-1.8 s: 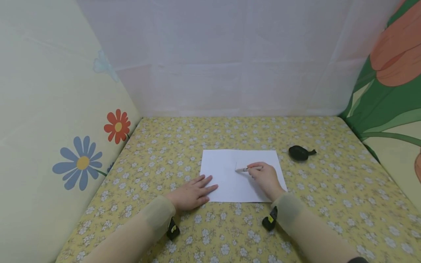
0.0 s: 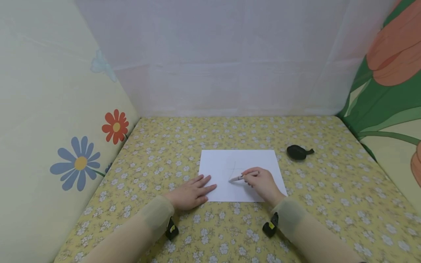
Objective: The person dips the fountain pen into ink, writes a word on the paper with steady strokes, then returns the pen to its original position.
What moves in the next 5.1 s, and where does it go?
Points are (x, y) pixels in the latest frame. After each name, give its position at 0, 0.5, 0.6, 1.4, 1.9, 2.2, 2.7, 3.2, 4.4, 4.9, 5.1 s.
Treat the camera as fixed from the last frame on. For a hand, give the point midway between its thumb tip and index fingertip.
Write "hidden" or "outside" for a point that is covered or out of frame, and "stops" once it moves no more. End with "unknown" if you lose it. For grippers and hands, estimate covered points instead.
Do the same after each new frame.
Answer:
light-colored fountain pen: (243, 177) (245, 173) (246, 171) (250, 168) (250, 168) (250, 168) (251, 170) (253, 172) (260, 176) stops
right hand: (235, 176) (237, 171) (238, 170) (242, 167) (241, 167) (241, 167) (242, 169) (245, 170) (253, 173) stops

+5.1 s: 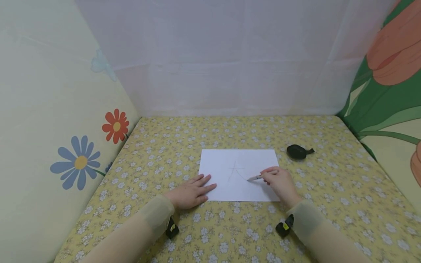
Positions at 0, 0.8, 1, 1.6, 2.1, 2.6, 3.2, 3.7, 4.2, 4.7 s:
light-colored fountain pen: (262, 176) (263, 171) (265, 169) (275, 163) (287, 159) (299, 162) (306, 157) (316, 158) stops
right hand: (254, 174) (254, 169) (256, 167) (269, 161) (280, 157) (287, 157) (298, 155) (308, 155) stops

